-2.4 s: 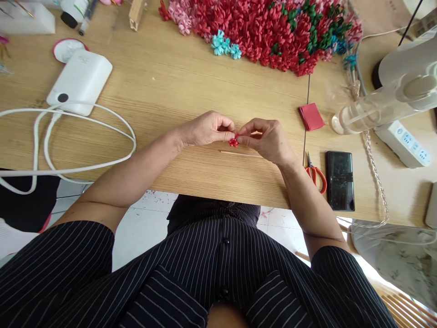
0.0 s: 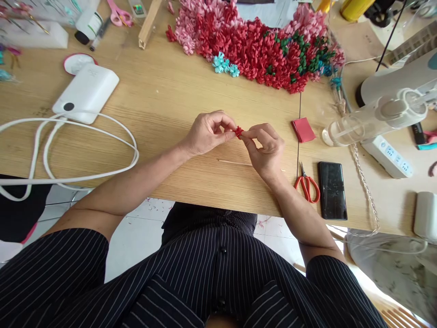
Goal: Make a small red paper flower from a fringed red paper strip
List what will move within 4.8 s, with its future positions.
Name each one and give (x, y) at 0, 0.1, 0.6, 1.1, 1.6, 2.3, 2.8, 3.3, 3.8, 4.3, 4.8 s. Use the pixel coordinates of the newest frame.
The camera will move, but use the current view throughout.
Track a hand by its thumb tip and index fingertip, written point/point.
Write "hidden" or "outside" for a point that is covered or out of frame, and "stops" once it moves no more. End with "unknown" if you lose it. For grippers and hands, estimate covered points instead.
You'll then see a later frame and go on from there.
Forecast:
left hand: (243, 135)/(235, 132) (243, 134)/(235, 131) (241, 132)/(236, 124) (238, 126)/(232, 120) (240, 140)/(238, 134) (241, 130)/(235, 131) (238, 129)/(233, 133) (239, 130)/(235, 131) (234, 129)/(234, 131) (236, 131)/(235, 128) (236, 133)/(238, 132)
right hand: (243, 134)/(238, 139) (242, 134)/(239, 139) (242, 132)/(241, 138) (246, 125)/(248, 133) (240, 132)/(244, 137) (240, 130)/(244, 137) (237, 131)/(242, 138) stops

